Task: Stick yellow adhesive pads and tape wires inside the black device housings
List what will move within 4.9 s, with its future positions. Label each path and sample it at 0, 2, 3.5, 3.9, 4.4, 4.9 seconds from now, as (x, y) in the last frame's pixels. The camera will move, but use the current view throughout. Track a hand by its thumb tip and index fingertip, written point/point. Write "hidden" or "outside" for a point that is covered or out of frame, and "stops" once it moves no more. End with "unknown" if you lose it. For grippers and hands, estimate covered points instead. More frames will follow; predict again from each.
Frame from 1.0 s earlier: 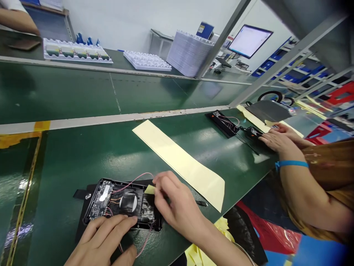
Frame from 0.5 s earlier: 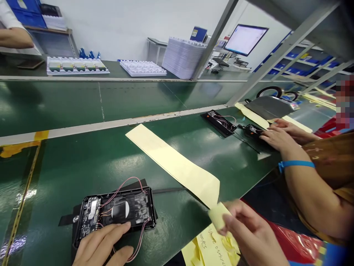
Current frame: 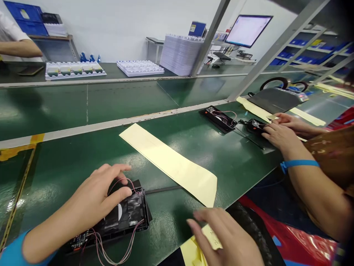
black device housing with wires: (111, 218) (114, 209) (111, 206) (110, 207) (103, 208) (99, 210)
right hand: (185, 221)/(183, 222) (103, 237)/(127, 194) (96, 240)/(113, 193) (93, 230)/(114, 193) (122, 185)/(118, 180) (112, 192)/(110, 195)

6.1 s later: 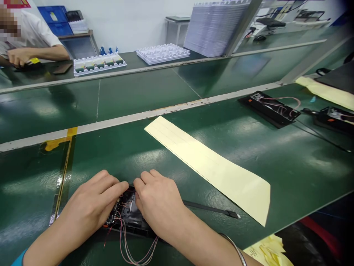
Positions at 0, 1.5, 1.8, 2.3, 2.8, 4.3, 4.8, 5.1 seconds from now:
black device housing with wires: (132, 211) (129, 213) (132, 212) (135, 209) (131, 208) outside (100, 228) (125, 214)
strip of translucent yellow tape: hidden hidden hidden hidden hidden outside (132, 217) (135, 208)
left hand: (118, 190)/(126, 189) (119, 189)/(123, 192) (120, 189)/(122, 187) (123, 189)/(123, 185) (117, 186)/(114, 171) unknown
right hand: (141, 189)/(140, 195) (106, 256)/(125, 190) (107, 256)/(124, 189) (102, 259)/(124, 188) (110, 249)/(124, 189) outside (139, 215)/(138, 225) (142, 209)/(139, 216)

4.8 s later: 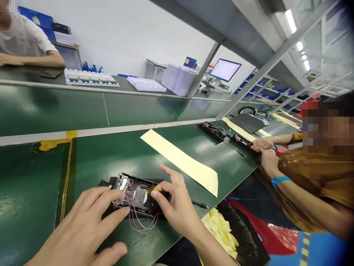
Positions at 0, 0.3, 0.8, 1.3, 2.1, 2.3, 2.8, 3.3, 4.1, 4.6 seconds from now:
black device housing with wires: (132, 200) (141, 194) (139, 192) (139, 192) (141, 194) (141, 194) (143, 195) (141, 197) (143, 189) (143, 192)
strip of translucent yellow tape: (150, 192) (147, 191) (146, 186) (147, 190) (148, 190) (148, 190) (149, 192) stops
right hand: (156, 189)/(156, 196) (153, 190)/(151, 196) (154, 185)/(151, 193) (154, 191)/(150, 186) (152, 185)/(152, 187) (152, 185)/(154, 189) (154, 189)/(153, 190) (156, 198)/(152, 199) (144, 176)/(144, 181) (144, 175)/(145, 183)

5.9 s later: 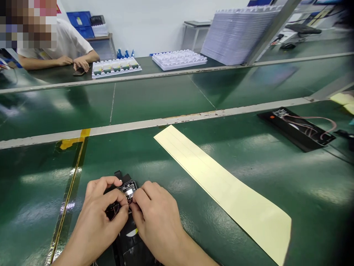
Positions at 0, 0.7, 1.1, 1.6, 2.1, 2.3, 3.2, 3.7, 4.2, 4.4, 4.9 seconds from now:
left hand: (122, 201)/(123, 209) (119, 196)/(122, 205) (121, 198)/(123, 206) (121, 198)/(124, 204) (119, 197)/(123, 198) (120, 193)/(124, 197) (119, 195)/(124, 198) (115, 207)/(128, 197) (115, 205)/(128, 196) (115, 205)/(127, 198) (114, 203)/(121, 194)
right hand: (137, 200)/(135, 205) (134, 203)/(126, 200) (134, 203)/(130, 206) (134, 198)/(132, 206) (134, 196)/(128, 200) (133, 196)/(128, 202) (135, 196)/(127, 196) (137, 195)/(129, 194) (135, 194)/(130, 195) (135, 193)/(130, 194) (134, 191)/(130, 193)

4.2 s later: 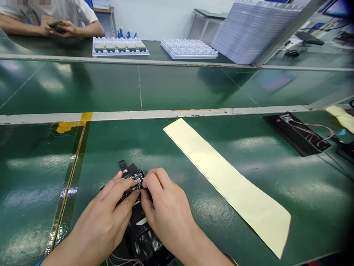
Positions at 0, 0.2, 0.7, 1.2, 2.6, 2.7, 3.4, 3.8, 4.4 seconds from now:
left hand: (127, 199)/(140, 190) (127, 200)/(139, 192) (126, 197)/(134, 188) (125, 195)/(131, 185) (124, 198)/(135, 194) stops
right hand: (148, 189)/(143, 189) (147, 187)/(142, 188) (145, 184)/(142, 186) (147, 188)/(142, 185) (123, 221)/(137, 181) (121, 224)/(137, 180) (119, 223)/(135, 179) (123, 221)/(136, 179) (121, 227)/(136, 180)

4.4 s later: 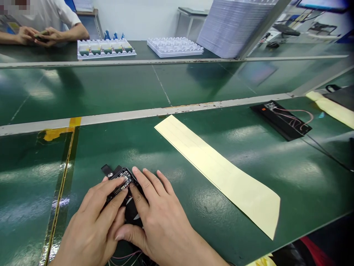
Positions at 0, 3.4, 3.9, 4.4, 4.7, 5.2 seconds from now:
black device housing with wires: (132, 212) (141, 224) (141, 225) (139, 230) stops
right hand: (115, 229)/(129, 180) (169, 255)/(163, 237) (168, 240)/(166, 239) (170, 244)/(164, 241) (161, 244)/(165, 249) (150, 250)/(140, 252)

